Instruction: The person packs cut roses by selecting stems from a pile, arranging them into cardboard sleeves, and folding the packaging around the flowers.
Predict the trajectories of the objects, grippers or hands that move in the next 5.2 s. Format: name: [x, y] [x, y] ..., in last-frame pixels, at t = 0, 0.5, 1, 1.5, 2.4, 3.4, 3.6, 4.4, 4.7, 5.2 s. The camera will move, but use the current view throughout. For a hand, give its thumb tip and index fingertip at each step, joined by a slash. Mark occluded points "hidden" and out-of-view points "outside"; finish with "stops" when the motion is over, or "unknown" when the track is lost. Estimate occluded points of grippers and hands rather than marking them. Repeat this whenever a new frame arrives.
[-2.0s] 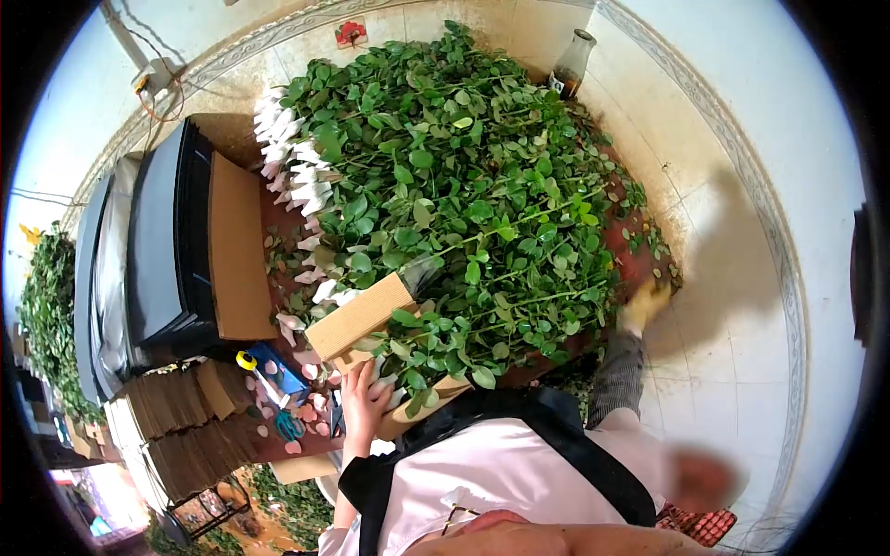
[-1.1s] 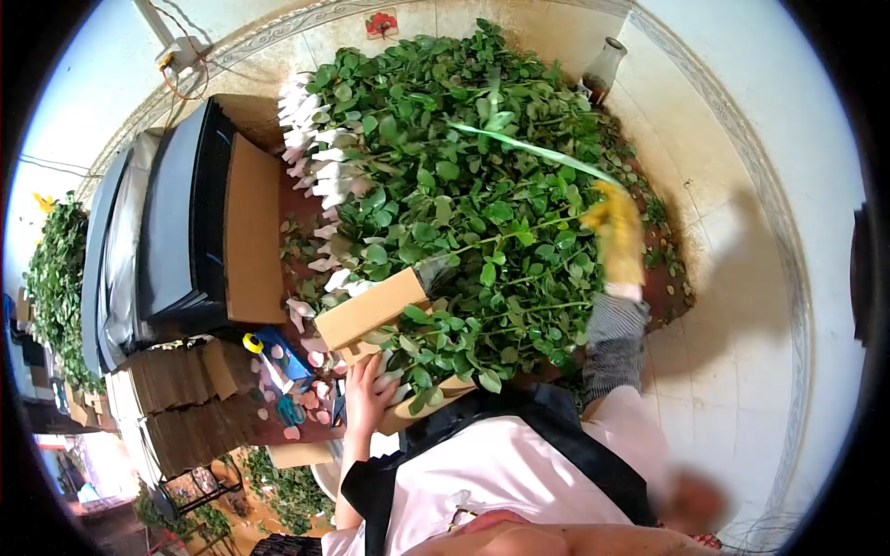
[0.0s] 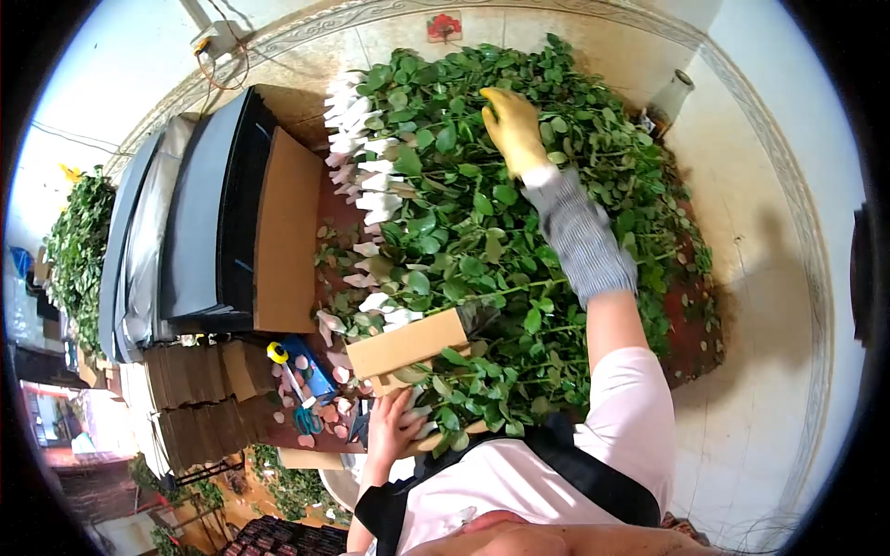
long-stemmed rose: hidden [459, 164] [536, 370] [542, 363] [537, 367] hidden hidden hidden hidden hidden
long-stemmed rose: hidden hidden hidden hidden hidden [515, 165] [522, 221] [523, 269] hidden hidden
right hand: [485, 109]/[484, 90] [479, 167]/[475, 155] [561, 363]/[558, 360] [543, 356]/[542, 348] [539, 350]/[546, 344] [515, 180]/[508, 171] [507, 242]/[505, 224] [532, 261]/[522, 232] [530, 279]/[526, 250] [531, 239]/[529, 229]

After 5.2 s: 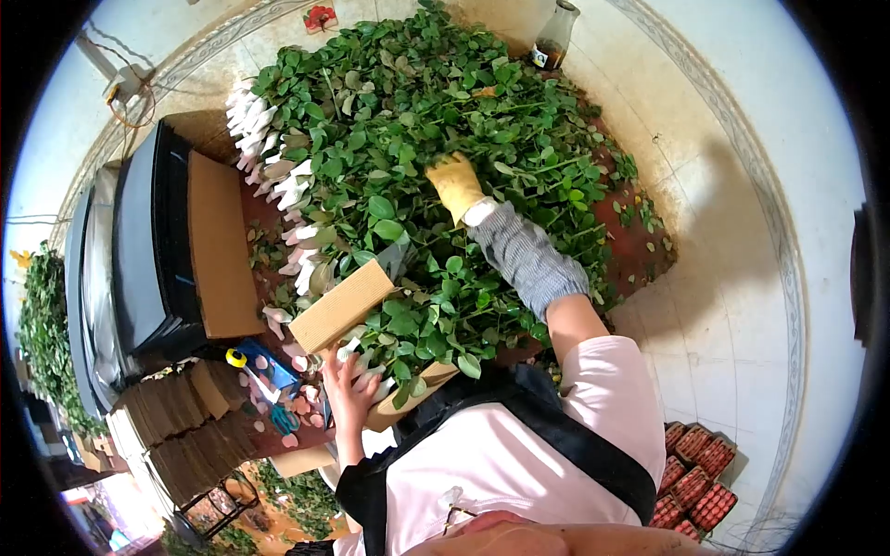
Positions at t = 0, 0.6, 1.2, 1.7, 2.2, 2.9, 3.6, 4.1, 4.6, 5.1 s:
long-stemmed rose: [434, 167] [404, 100] [434, 171] hidden hidden hidden hidden hidden hidden hidden
long-stemmed rose: hidden hidden hidden [406, 142] [407, 125] [448, 121] [382, 114] [394, 131] [407, 122] [442, 211]
right hand: [437, 181]/[432, 173] [431, 105]/[416, 82] [438, 169]/[436, 166] [391, 155]/[389, 143] [402, 130]/[397, 127] [512, 97]/[507, 98] [400, 97]/[388, 82] [404, 136]/[389, 126] [438, 107]/[422, 96] [442, 214]/[429, 204]

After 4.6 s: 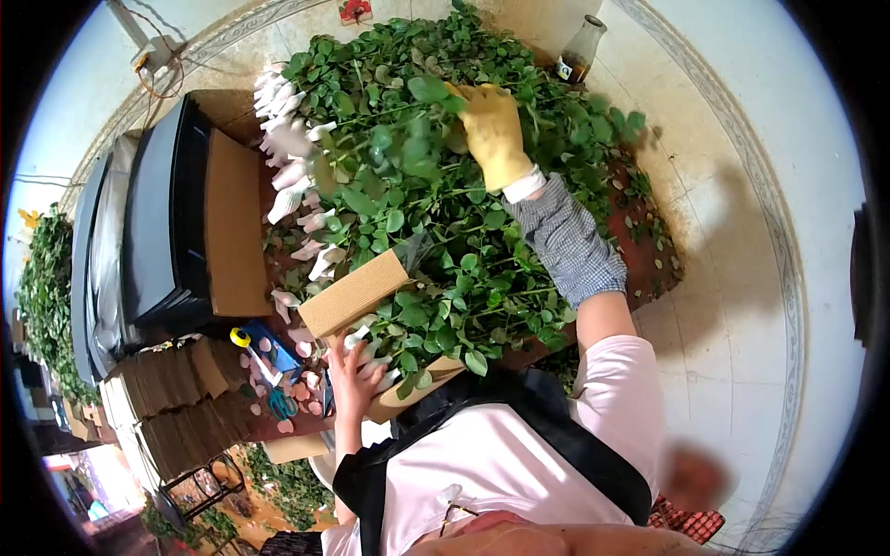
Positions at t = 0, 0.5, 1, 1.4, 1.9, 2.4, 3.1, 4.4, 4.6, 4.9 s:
long-stemmed rose: [438, 118] [461, 210] [443, 199] hidden hidden hidden hidden hidden hidden hidden
long-stemmed rose: hidden hidden hidden hidden [457, 130] [448, 127] [462, 282] hidden hidden hidden
white foam bud net: hidden hidden hidden hidden hidden [388, 378] [388, 378] [388, 378] [389, 376] [350, 388]
white foam bud net: hidden hidden hidden hidden hidden [311, 136] [352, 322] [345, 327] stops
left hand: [380, 368]/[362, 344] [381, 368]/[363, 345] [383, 371]/[363, 346] [381, 369]/[364, 345] [382, 370]/[363, 345] [381, 368]/[361, 343] [381, 373]/[360, 346] [331, 385]/[335, 383] [379, 386]/[374, 387] [329, 386]/[336, 385]
right hand: [469, 106]/[454, 94] [460, 212]/[449, 201] [441, 199]/[429, 197] [448, 166]/[438, 144] [478, 130]/[475, 133] [569, 116]/[547, 107] [517, 282]/[506, 254] [399, 372]/[400, 359] [400, 374]/[399, 360] [406, 362]/[404, 357]

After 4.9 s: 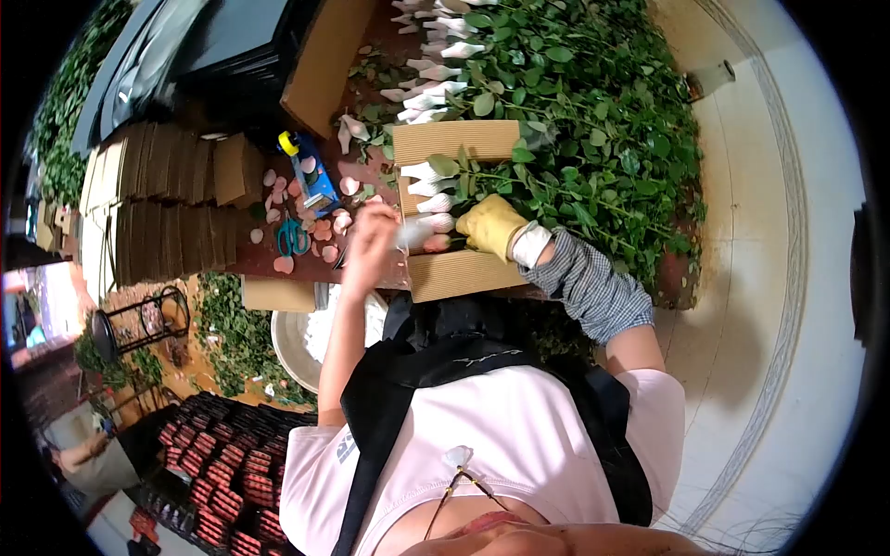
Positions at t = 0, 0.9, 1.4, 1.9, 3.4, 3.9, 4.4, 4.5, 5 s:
white foam bud net: [426, 188] [426, 188] [433, 176] [393, 202] hidden hidden hidden hidden hidden
left hand: [392, 222]/[397, 225] [428, 206]/[418, 201] [427, 186]/[416, 187] [373, 195]/[374, 200] [414, 224]/[415, 217] [439, 223]/[430, 203] [434, 203]/[418, 187] [436, 203]/[421, 188] [408, 201]/[398, 189]
right hand: [471, 237]/[469, 232] [466, 201]/[466, 198] [459, 175]/[463, 174] [477, 171]/[481, 174] [452, 232]/[449, 200] [452, 200]/[456, 180] [456, 200]/[458, 187] [459, 188]/[453, 170] [443, 191]/[440, 172]

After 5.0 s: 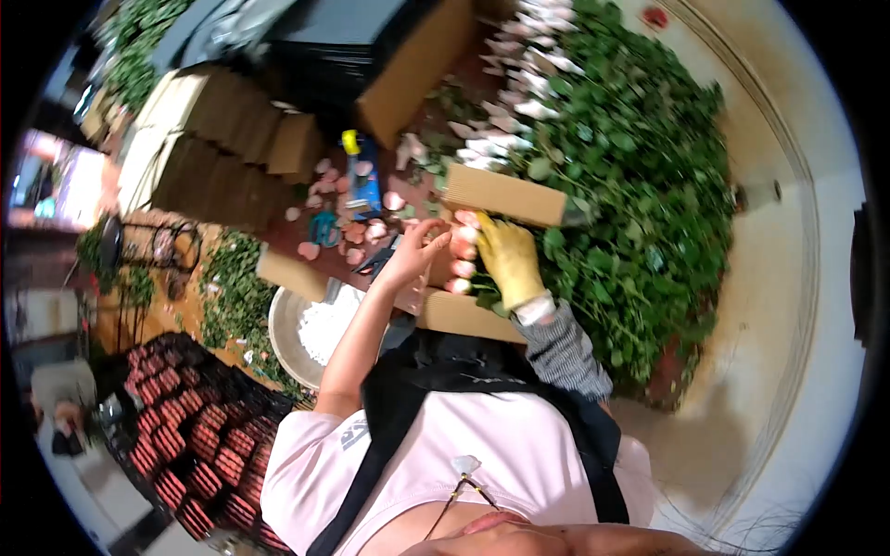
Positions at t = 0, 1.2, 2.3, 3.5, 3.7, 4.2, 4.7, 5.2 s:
black stapler: [381, 257] [381, 257] [381, 257] [381, 257] [381, 257] [375, 249] [382, 244] [413, 258]
left hand: [443, 235]/[438, 221] [465, 268]/[452, 227] [468, 264]/[485, 236] [463, 268]/[460, 212] [462, 268]/[458, 235] [416, 279]/[402, 246] [392, 275]/[391, 250] [403, 287]/[402, 248]
right hand: [479, 237]/[481, 219] [491, 253]/[495, 248] [499, 289]/[512, 262] [498, 257]/[502, 242] [521, 271]/[524, 239] [469, 270]/[455, 247] stops

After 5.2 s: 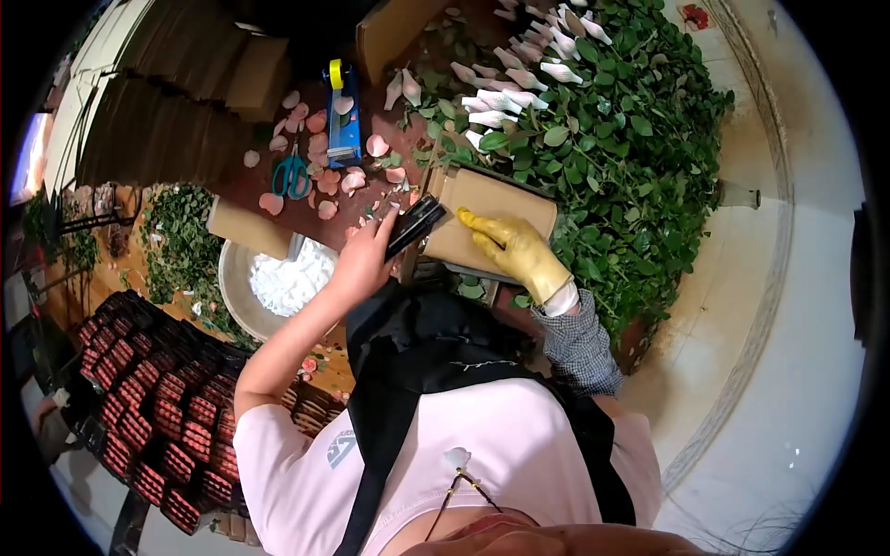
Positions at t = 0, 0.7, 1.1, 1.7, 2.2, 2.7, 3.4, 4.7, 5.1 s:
black stapler: [413, 227] [386, 248] [394, 273] [397, 190] [407, 189] [557, 289] [548, 273] [407, 253] [363, 215]
left hand: [393, 255]/[394, 210] [386, 275]/[381, 230] [370, 261]/[380, 241] [400, 200]/[410, 204] [409, 206]/[407, 197] [517, 263]/[539, 210] [505, 256]/[512, 242] [419, 279]/[393, 245] [361, 227]/[339, 194]
right hand: [478, 238]/[464, 218] [476, 238]/[463, 215] [475, 238]/[462, 216] [478, 233]/[464, 214] [492, 249]/[488, 222] [546, 306]/[555, 306] [537, 302]/[534, 289] [461, 307]/[453, 264] [332, 108]/[330, 114]

